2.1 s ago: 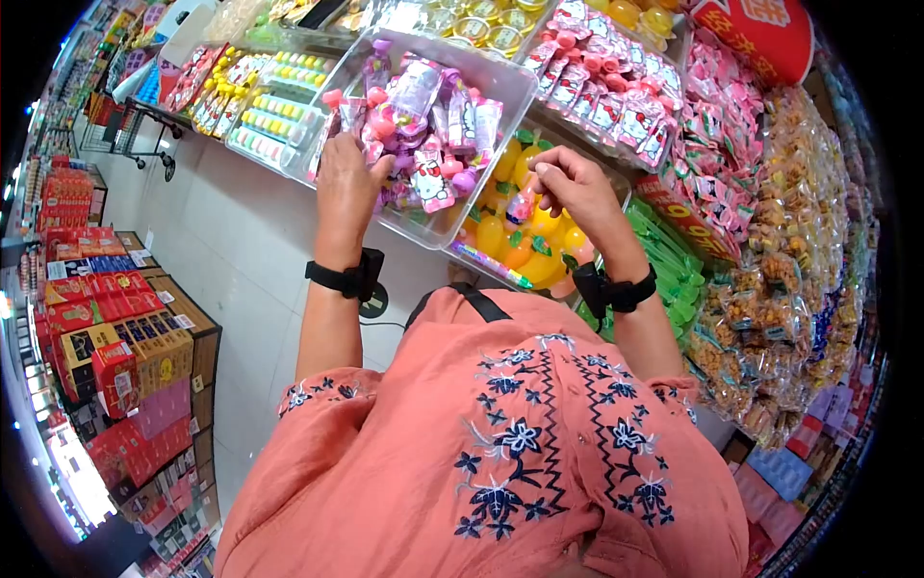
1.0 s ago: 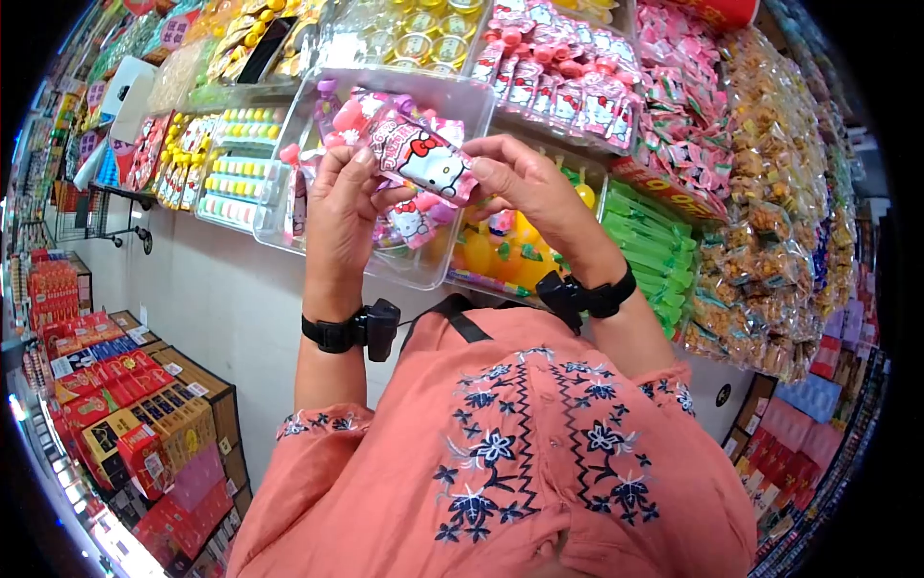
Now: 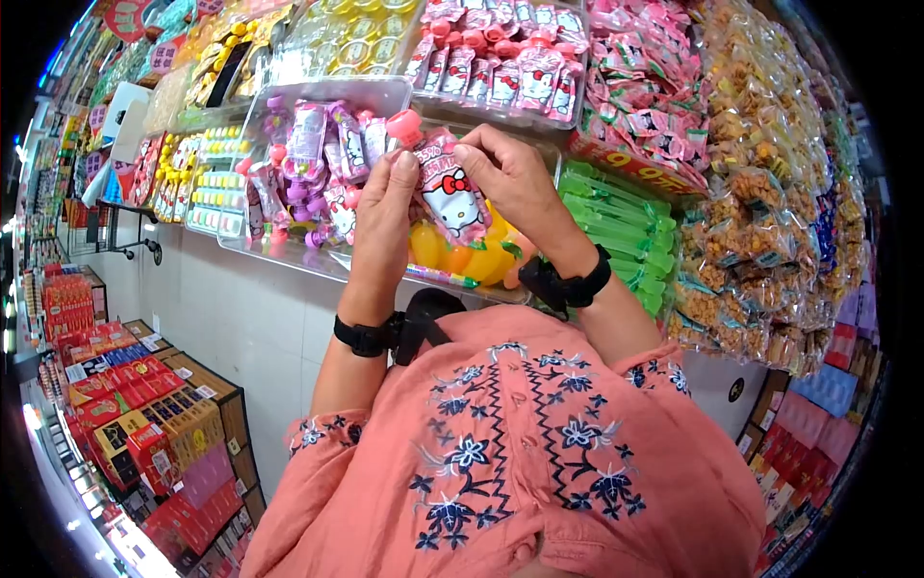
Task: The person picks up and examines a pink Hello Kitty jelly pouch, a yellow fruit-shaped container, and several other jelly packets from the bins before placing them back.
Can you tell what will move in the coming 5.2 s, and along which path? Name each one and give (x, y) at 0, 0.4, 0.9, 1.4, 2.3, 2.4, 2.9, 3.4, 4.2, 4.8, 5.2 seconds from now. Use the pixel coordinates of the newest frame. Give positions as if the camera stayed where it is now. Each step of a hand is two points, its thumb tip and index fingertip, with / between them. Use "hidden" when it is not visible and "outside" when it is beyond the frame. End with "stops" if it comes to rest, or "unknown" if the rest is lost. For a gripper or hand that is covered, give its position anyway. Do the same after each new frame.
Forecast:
pink Hello Kitty jelly pouch: (449, 191) (428, 180) (416, 172) (433, 173) (495, 162) (495, 164) (492, 172) (506, 132) (515, 71) (517, 68) (509, 80)
left hand: (404, 156)/(427, 163) (378, 147)/(400, 155) (371, 134)/(390, 134) (384, 125)/(419, 129) (475, 181)/(486, 200) (482, 192)/(492, 210) (473, 196)/(478, 213) (504, 161)/(495, 145) (506, 80)/(495, 70) (515, 98)/(504, 79) (497, 136)/(477, 101)
right hand: (459, 150)/(463, 158) (441, 139)/(438, 155) (431, 149)/(436, 161) (449, 150)/(463, 172) (527, 136)/(520, 164) (527, 139)/(522, 166) (522, 152)/(521, 177) (527, 146)/(529, 155) (525, 85)/(527, 89) (534, 84)/(536, 88) (536, 95)/(532, 97)

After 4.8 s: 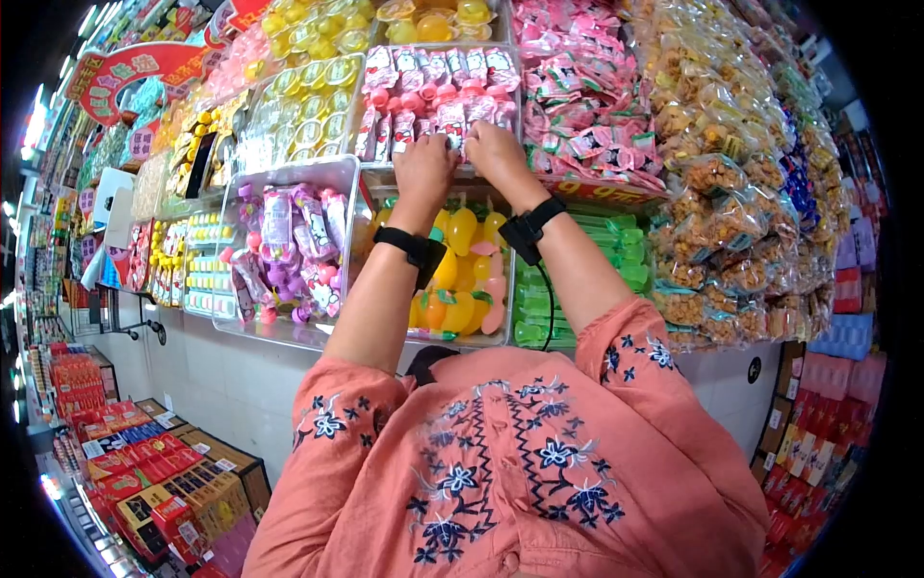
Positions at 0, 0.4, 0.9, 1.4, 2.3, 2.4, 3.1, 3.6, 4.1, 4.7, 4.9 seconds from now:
purple Hello Kitty jelly pouch: hidden (312, 230) (312, 230) (304, 231) (363, 244) (379, 240) (405, 242) (416, 249) (431, 232) (434, 228) (417, 249)
left hand: (455, 153)/(442, 137) (430, 202)/(407, 172) (305, 241)/(297, 246) (303, 240)/(301, 253) (358, 257)/(364, 244) (381, 255)/(381, 238) (367, 220)/(381, 221) (373, 221)/(394, 229) (435, 251)/(429, 228) (457, 254)/(429, 205) (432, 254)/(450, 227)
right hand: (469, 136)/(473, 138) (467, 150)/(465, 151) (400, 209)/(398, 209) (372, 237)/(373, 236) (381, 232)/(384, 241) (399, 226)/(403, 237) (420, 219)/(427, 234) (433, 206)/(434, 221) (455, 195)/(459, 211) (455, 205)/(454, 214) (452, 210)/(441, 217)

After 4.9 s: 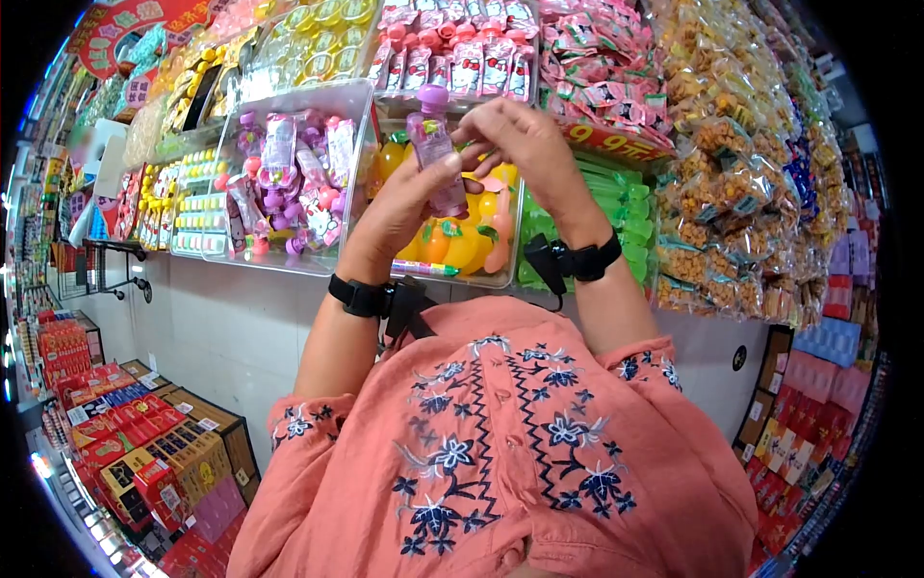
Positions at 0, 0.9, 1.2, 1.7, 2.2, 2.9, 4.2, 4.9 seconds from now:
purple Hello Kitty jelly pouch: (437, 156) (433, 170) (444, 115) (456, 46) (451, 42) (447, 46) (443, 65) (443, 65)
left hand: (457, 155)/(471, 141) (398, 141)/(465, 160) (440, 107)/(465, 109) (461, 62)/(437, 38) (456, 55)/(426, 37) (457, 65)/(428, 63) (395, 78)/(384, 59) (282, 184)/(279, 178)
right hand: (480, 115)/(466, 125) (458, 103)/(447, 119) (464, 87)/(456, 108) (469, 55)/(471, 60) (465, 50)/(469, 60) (462, 56)/(468, 60) (492, 71)/(488, 80) (375, 155)/(378, 164)

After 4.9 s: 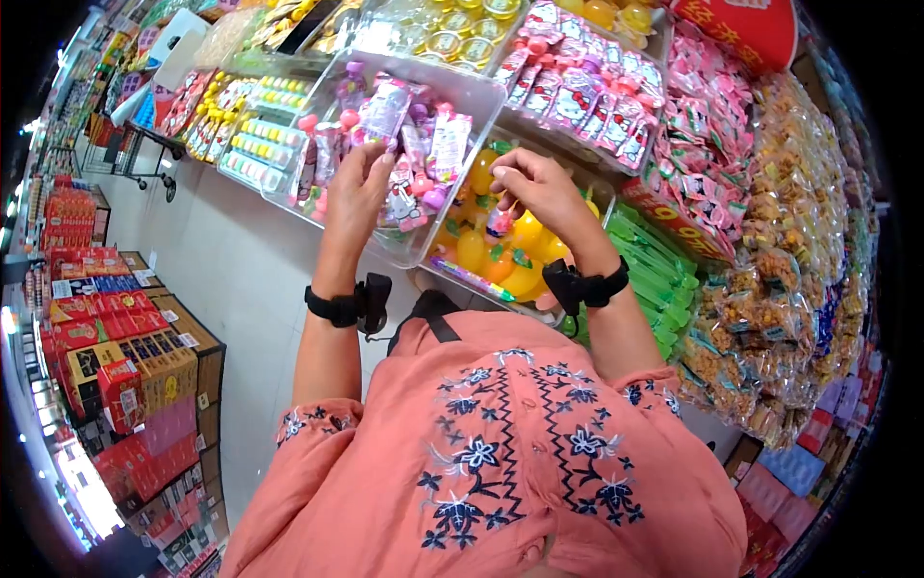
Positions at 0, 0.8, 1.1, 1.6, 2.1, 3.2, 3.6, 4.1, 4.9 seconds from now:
purple Hello Kitty jelly pouch: (385, 111) (385, 111) (389, 123) (450, 163) (520, 172) (527, 175) (536, 163) (556, 148) (542, 177)
left hand: (390, 157)/(385, 148) (383, 165)/(363, 117) (356, 148)/(357, 130) (409, 152)/(415, 145) (463, 140)/(478, 153) (496, 147)/(507, 167) (504, 126)/(519, 146) (525, 132)/(535, 137) (528, 162)/(531, 164)
right hand: (499, 171)/(495, 178) (486, 171)/(481, 178) (497, 172)/(491, 175) (506, 192)/(492, 157) (567, 179)/(532, 183) (558, 217)/(527, 190) (580, 192)/(547, 182) (587, 183)/(564, 167) (571, 178)/(553, 173)

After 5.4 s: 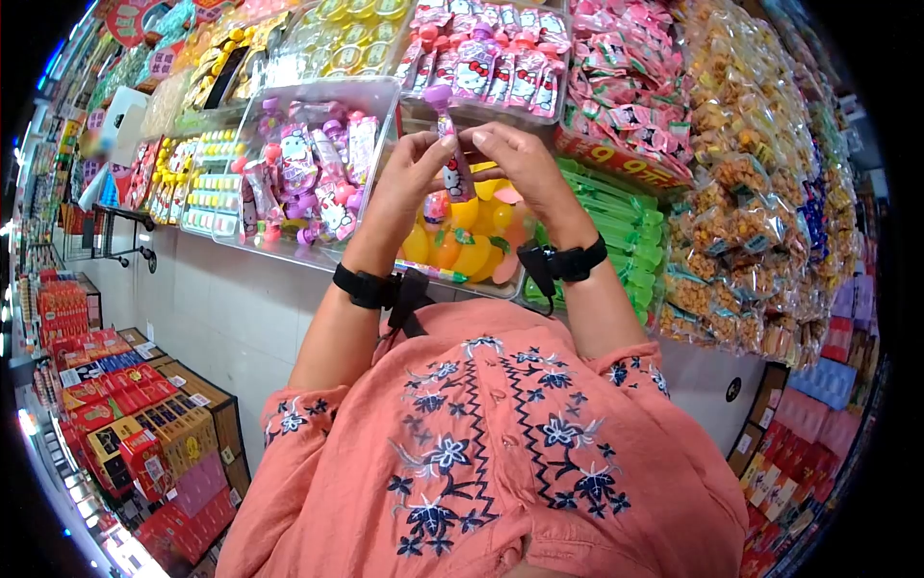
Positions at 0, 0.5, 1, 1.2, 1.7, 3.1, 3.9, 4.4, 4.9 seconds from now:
purple Hello Kitty jelly pouch: (452, 156) (432, 155) (442, 72) (448, 47) (450, 48) (443, 64) stops
left hand: (444, 140)/(443, 137) (404, 130)/(444, 127) (438, 64)/(445, 55) (456, 34)/(446, 32) (461, 49)/(424, 41) (440, 36)/(439, 22) (222, 176)/(223, 171) (225, 173)/(216, 160) (252, 174)/(240, 153)
right hand: (479, 134)/(462, 138) (480, 134)/(459, 137) (462, 78)/(452, 74) (467, 52)/(454, 47) (464, 57)/(453, 52) (466, 76)/(463, 69) (398, 131)/(388, 134) (313, 152)/(311, 151) (287, 162)/(287, 163)

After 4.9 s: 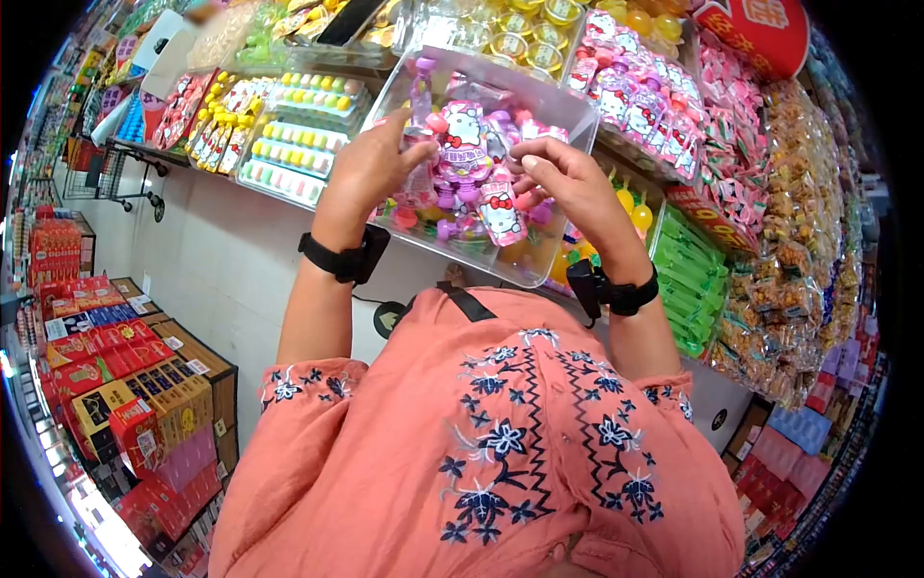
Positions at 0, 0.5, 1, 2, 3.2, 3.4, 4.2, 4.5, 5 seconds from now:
pink Hello Kitty jelly pouch: (416, 176) (417, 173) (483, 106) (561, 138) (575, 159) (583, 145) (613, 80) stops
left hand: (434, 146)/(408, 112) (423, 148)/(412, 139) (463, 143)/(467, 133) (552, 176)/(547, 179) (609, 94)/(585, 99) (602, 82)/(586, 91) (618, 60)/(593, 58) (611, 66)/(589, 61) (617, 84)/(598, 70)
right hand: (529, 159)/(512, 156) (519, 155)/(505, 155) (564, 106)/(502, 120) (598, 138)/(586, 118) (603, 158)/(590, 138) (612, 156)/(598, 132) (618, 82)/(631, 82) (607, 82)/(621, 85) (609, 85)/(620, 89)

